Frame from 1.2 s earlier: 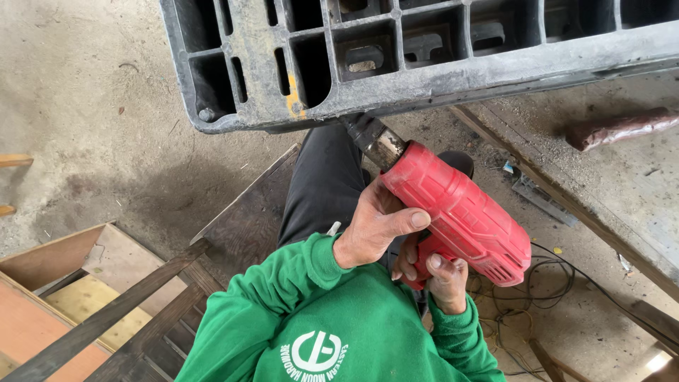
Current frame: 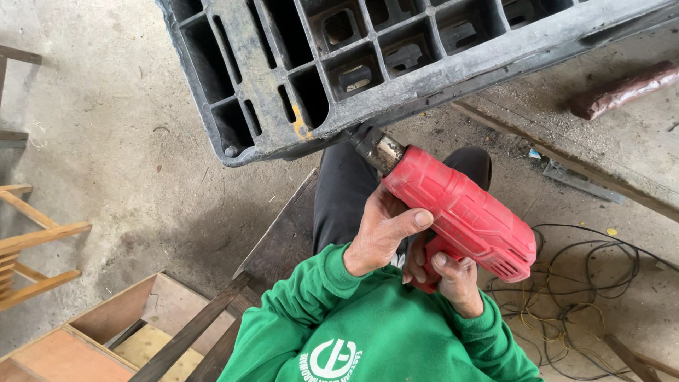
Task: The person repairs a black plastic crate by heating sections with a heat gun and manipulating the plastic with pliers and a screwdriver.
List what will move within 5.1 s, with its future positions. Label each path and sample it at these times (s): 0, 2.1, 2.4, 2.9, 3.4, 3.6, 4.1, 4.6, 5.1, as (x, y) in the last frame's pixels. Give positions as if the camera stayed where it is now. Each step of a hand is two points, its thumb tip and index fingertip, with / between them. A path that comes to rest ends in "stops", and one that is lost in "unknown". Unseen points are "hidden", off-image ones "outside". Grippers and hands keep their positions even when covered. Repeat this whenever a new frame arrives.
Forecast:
red heat gun: (453, 207) (458, 207) (452, 199) (481, 239) outside outside outside outside outside
long bent screwdriver with red handle: (640, 87) (640, 87) (640, 87) (640, 87) (640, 87) (640, 87) (640, 87) (663, 92) outside
left hand: (425, 216)/(427, 178) outside (405, 267)/(402, 273) (459, 255)/(475, 216) outside outside outside (652, 113)/(641, 82) outside
right hand: (439, 258)/(421, 251) (449, 256)/(433, 223) (443, 248)/(428, 217) (490, 251)/(474, 221) (640, 252)/(662, 235) outside outside outside (676, 108)/outside

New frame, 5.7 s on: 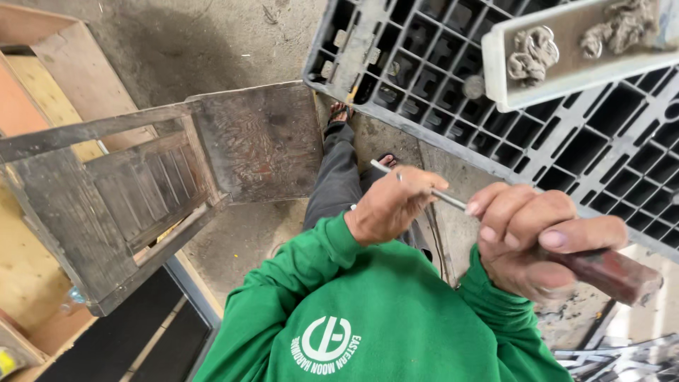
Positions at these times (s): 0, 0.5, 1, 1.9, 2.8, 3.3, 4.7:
long bent screwdriver with red handle: (536, 242) (377, 150) (342, 109) (321, 91) (341, 81) (324, 45) (312, 100)
left hand: (436, 200)/(440, 188) (320, 130)/(326, 110) (325, 127)/(326, 112) (334, 105)/(324, 100) (346, 119)/(336, 100) (342, 100)/(330, 88) (324, 107)/(314, 94)
right hand: (559, 285)/(558, 238) (334, 202)/(347, 139) (280, 139)/(297, 85) (256, 112)/(268, 104) (270, 86)/(286, 92) (239, 34)/(275, 49) (240, 133)/(254, 132)

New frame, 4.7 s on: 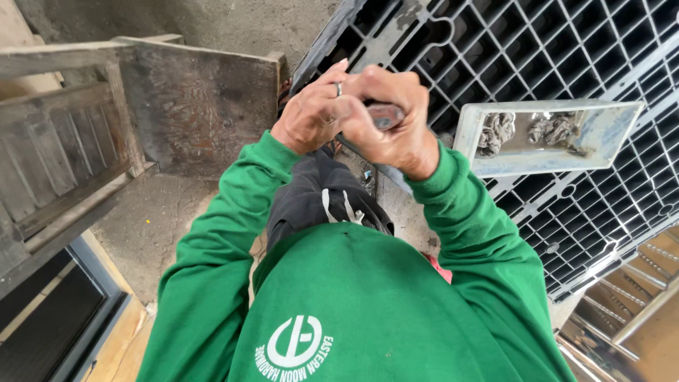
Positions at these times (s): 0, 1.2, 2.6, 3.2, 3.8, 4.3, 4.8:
long bent screwdriver with red handle: (380, 115) (443, 140) (450, 45) (440, 71) (485, 204) (477, 239) (468, 203)
left hand: (351, 114)/(360, 102) (384, 139)/(387, 123) (428, 71)/(427, 63) (423, 90)/(423, 81) (425, 171)/(439, 163) (475, 226)/(485, 218) (482, 197)/(501, 192)
right hand: (346, 105)/(352, 110) (420, 121)/(414, 123) unknown

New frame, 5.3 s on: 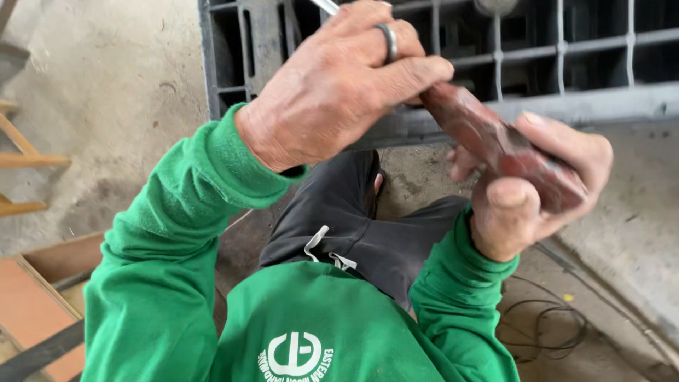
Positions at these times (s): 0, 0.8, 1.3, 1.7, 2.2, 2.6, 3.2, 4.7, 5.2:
long bent screwdriver with red handle: (462, 115) (451, 130) (554, 43) stops
green-handled soldering iron with flat tip: hidden hidden hidden hidden outside outside (595, 290) (388, 193) (375, 201)
left hand: (394, 98)/(430, 75) (414, 137)/(449, 116) (555, 302)/(591, 298) outside outside outside (559, 319)/(573, 290) (375, 281)/(356, 249) (383, 235)/(382, 221)
right hand: (504, 199)/(534, 130) (464, 201)/(499, 145) (575, 289)/(593, 278) outside outside outside (552, 319)/(550, 288) (403, 226)/(368, 217) (385, 235)/(359, 223)

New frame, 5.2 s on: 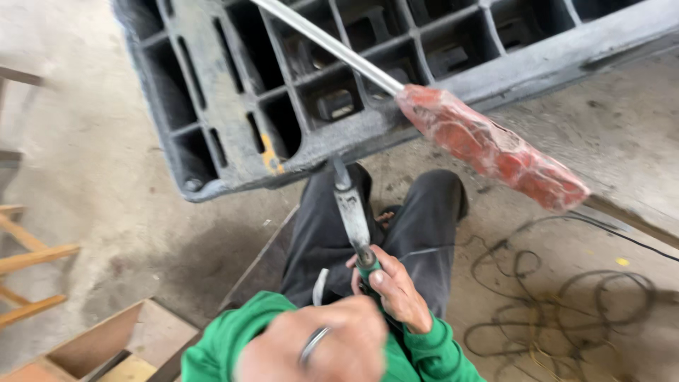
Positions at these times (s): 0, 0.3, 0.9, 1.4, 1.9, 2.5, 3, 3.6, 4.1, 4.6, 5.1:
green-handled soldering iron with flat tip: (362, 242) (359, 234) (368, 254) (358, 257) (348, 261) (348, 258) (352, 262) (344, 270) (345, 257) (339, 253) (341, 250)
left hand: (366, 282)/(363, 269) (387, 280)/(388, 263) (293, 174)/(270, 135) (298, 163)/(270, 132) (304, 160)/(280, 131) (298, 189)/(263, 164) (280, 178)/(257, 153) (276, 187)/(177, 199) (303, 186)/(289, 164) (322, 175)/(323, 160) (295, 175)/(302, 167)
right hand: (373, 276)/(352, 265) (375, 263)/(352, 259) (380, 275)/(358, 273) (369, 275)/(349, 275) (363, 278)/(341, 275) (361, 278)/(349, 273) (364, 281)/(353, 279) (358, 287)/(342, 281) (364, 280)/(351, 273) (355, 280)/(344, 275) (355, 275)/(352, 271)

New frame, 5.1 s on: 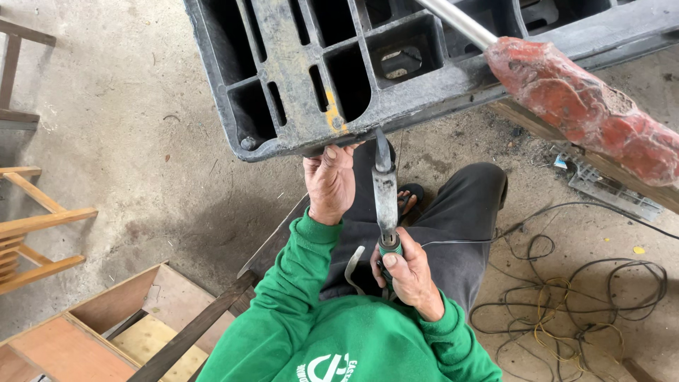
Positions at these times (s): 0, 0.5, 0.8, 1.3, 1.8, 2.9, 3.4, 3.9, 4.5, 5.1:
green-handled soldering iron with flat tip: (387, 223) (385, 221) (380, 222) (378, 224) (378, 224) (440, 205) (431, 205) (429, 205) (421, 206) (416, 197)
left hand: (329, 151)/(335, 143) (332, 153)/(329, 144) (335, 154)/(329, 145) (342, 154)/(328, 139) (343, 155)/(330, 140) (348, 157)/(338, 145) (350, 160)/(339, 144) (349, 161)/(340, 145) (332, 152)/(331, 143) (336, 155)/(335, 152)
right hand: (387, 254)/(381, 252) (386, 255)/(382, 253) (378, 256)/(374, 251) (372, 257)/(368, 254) (372, 257)/(368, 253) (439, 232)/(468, 213) (428, 229)/(457, 212) (425, 228)/(454, 211) (435, 234)/(426, 235) (439, 221)/(422, 224)

